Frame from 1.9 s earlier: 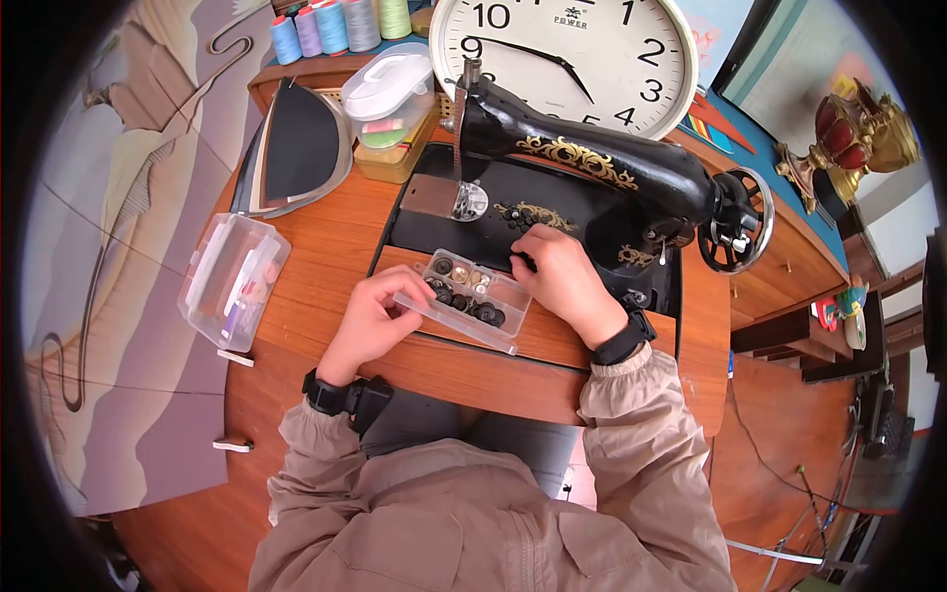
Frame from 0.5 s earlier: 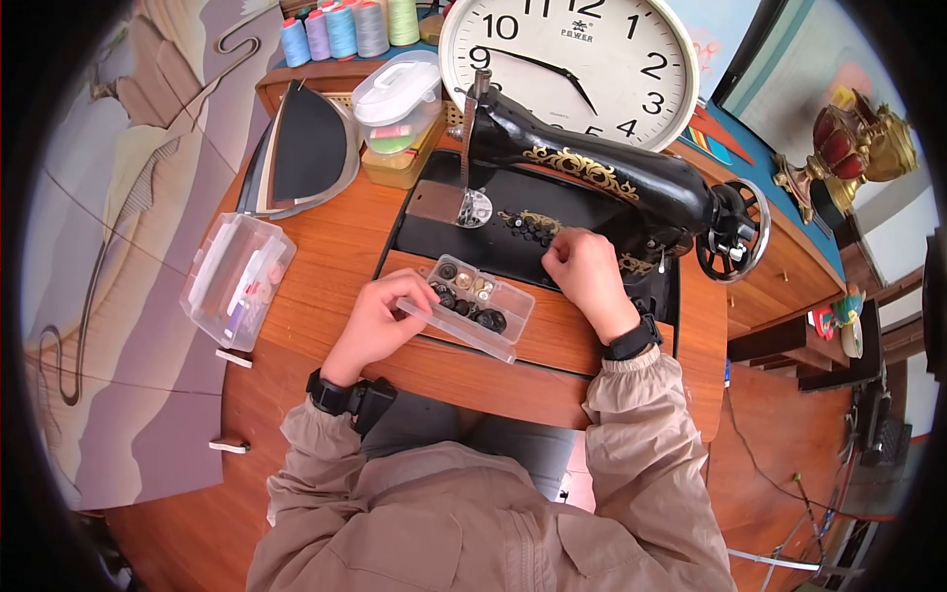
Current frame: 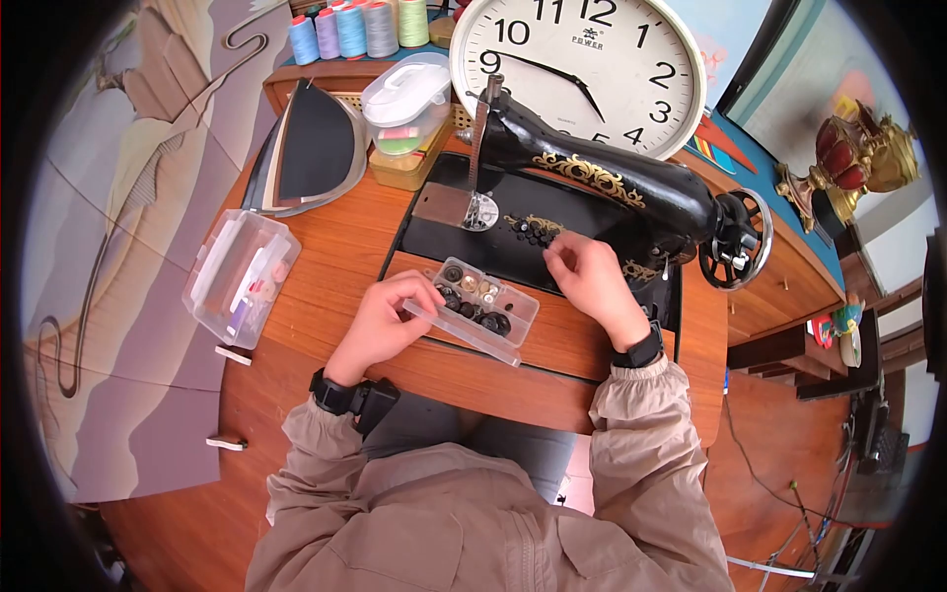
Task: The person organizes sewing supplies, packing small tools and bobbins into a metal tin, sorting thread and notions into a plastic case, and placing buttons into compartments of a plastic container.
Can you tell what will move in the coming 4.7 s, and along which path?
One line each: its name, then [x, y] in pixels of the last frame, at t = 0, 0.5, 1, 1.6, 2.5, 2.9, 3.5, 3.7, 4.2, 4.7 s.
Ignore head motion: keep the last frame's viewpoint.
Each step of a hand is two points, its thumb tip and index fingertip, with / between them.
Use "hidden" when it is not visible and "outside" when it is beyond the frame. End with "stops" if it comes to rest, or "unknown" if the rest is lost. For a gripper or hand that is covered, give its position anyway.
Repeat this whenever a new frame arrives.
small black button: hidden [546, 283] [509, 303] [509, 303] [509, 303] [509, 303] [509, 303] [509, 303] hidden hidden
right hand: [547, 263]/[551, 263] [545, 289]/[550, 279] [548, 249]/[545, 236] [547, 246]/[546, 240] [554, 253]/[556, 247] [526, 277]/[520, 273] [547, 253]/[542, 244] [550, 249]/[547, 243] [533, 265]/[527, 252] [544, 251]/[543, 245]

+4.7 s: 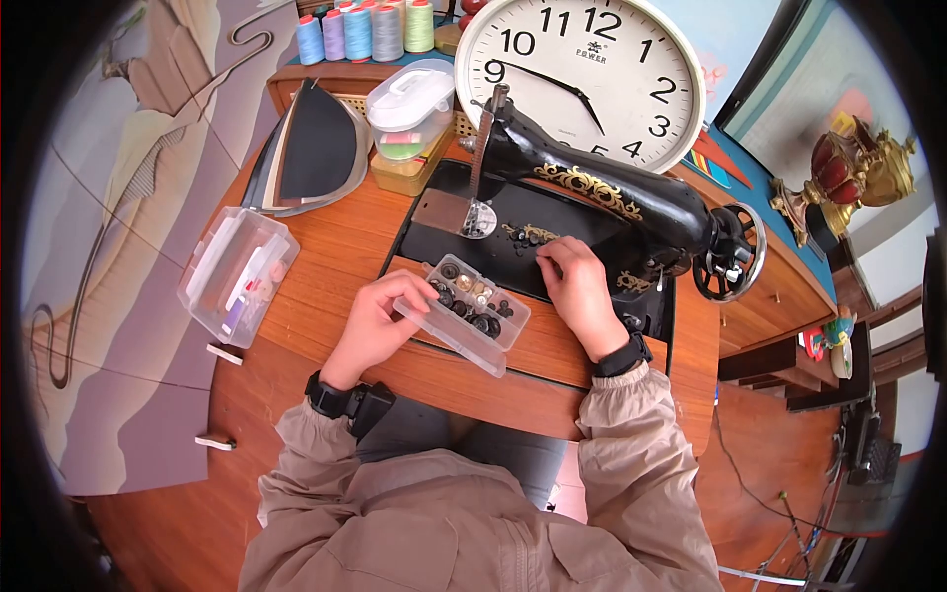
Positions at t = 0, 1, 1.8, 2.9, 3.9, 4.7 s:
right hand: [541, 260]/[541, 255] [552, 256]/[551, 250] [551, 263]/[551, 255] [535, 265]/[529, 258] [546, 260]/[542, 252] [525, 273]/[520, 267]

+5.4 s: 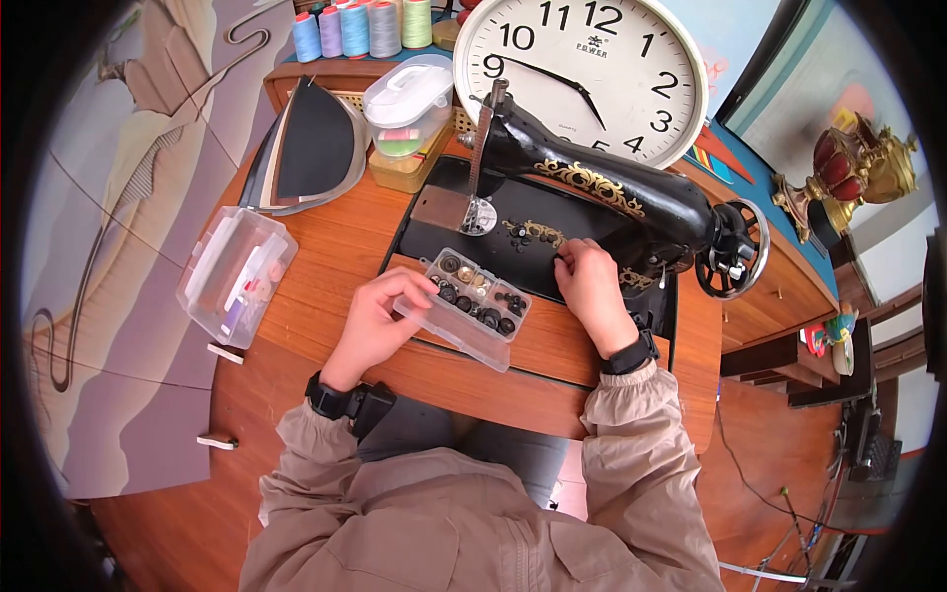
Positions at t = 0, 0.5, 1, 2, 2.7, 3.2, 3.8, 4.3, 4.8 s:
right hand: [559, 261]/[562, 254] [522, 279]/[516, 270] [555, 256]/[554, 248] [556, 257]/[561, 249] [556, 254]/[552, 244] [544, 272]/[543, 263] [547, 270]/[555, 262] [555, 274]/[551, 263] [542, 265]/[536, 255]

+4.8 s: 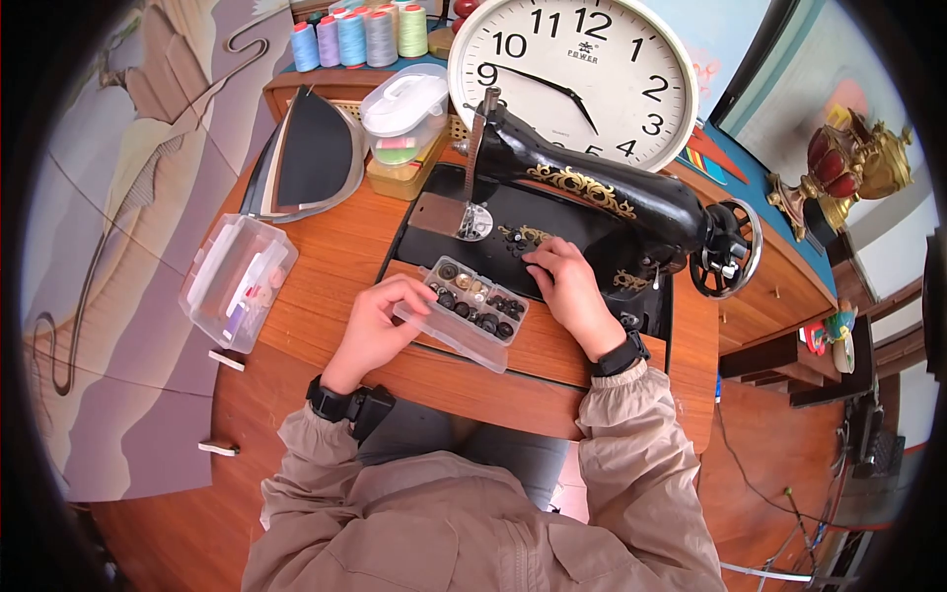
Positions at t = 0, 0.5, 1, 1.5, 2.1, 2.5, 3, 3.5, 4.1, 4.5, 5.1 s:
right hand: [538, 269]/[531, 259] [525, 277]/[519, 268] [516, 285]/[510, 274] [529, 277]/[523, 269] [562, 269]/[563, 263] [553, 290]/[553, 278] [534, 287]/[530, 277] [529, 269]/[520, 258] [522, 281]/[514, 270] [528, 275]/[523, 264] [517, 280]/[511, 275]

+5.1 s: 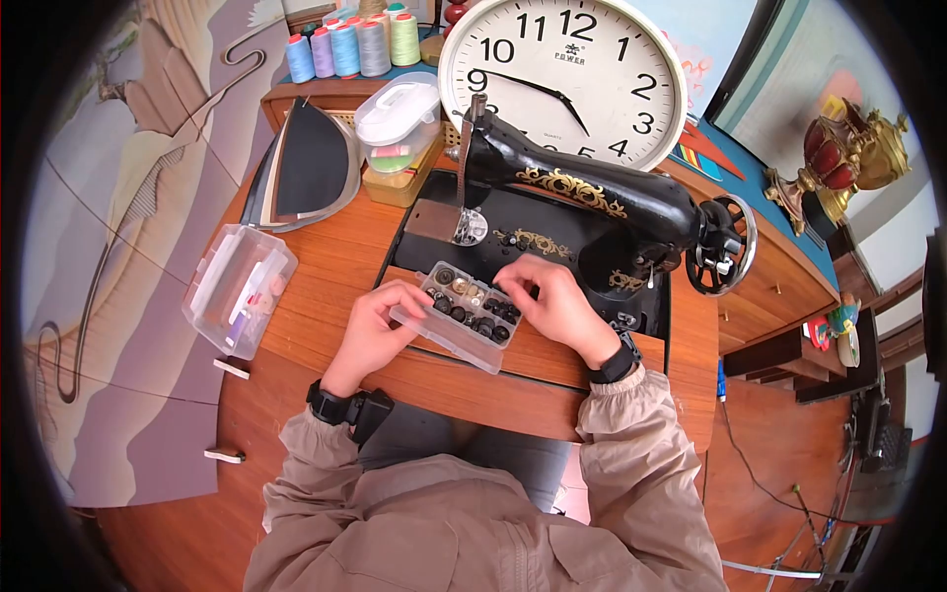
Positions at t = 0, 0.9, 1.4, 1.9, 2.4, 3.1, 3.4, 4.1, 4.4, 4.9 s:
right hand: [511, 283]/[505, 278] [559, 261]/[553, 257] [558, 275]/[550, 268] [512, 288]/[507, 279] [534, 265]/[528, 249] [547, 273]/[544, 263] [550, 280]/[549, 271] [533, 270]/[529, 262] [541, 272]/[539, 263] [515, 280]/[508, 270]

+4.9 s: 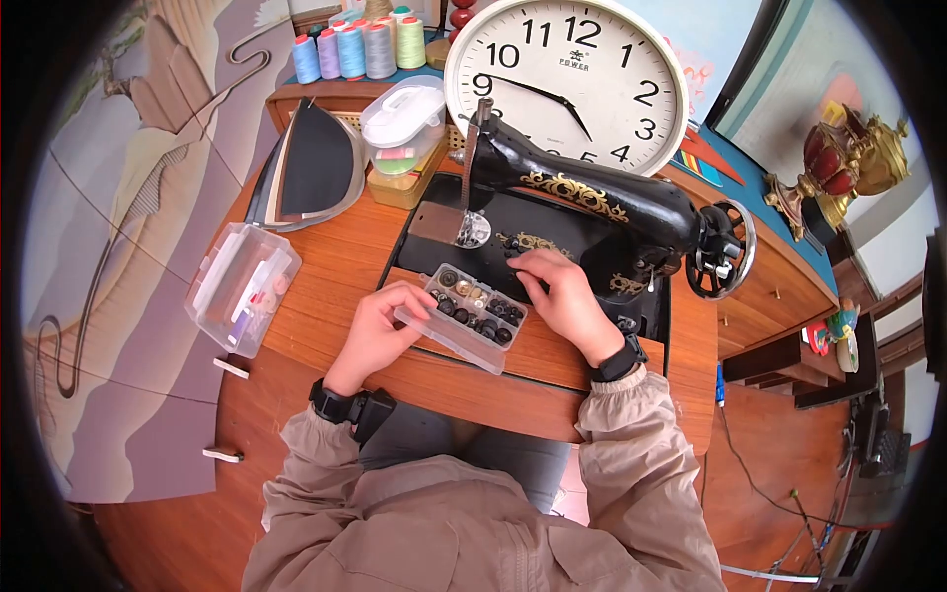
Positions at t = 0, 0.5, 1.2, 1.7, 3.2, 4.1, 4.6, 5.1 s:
right hand: [518, 282]/[511, 272] [526, 286]/[528, 277] [542, 288]/[542, 280] [537, 269]/[530, 259] [520, 274]/[513, 244] [520, 280]/[504, 263] [535, 273]/[529, 260] [536, 272]/[536, 265]

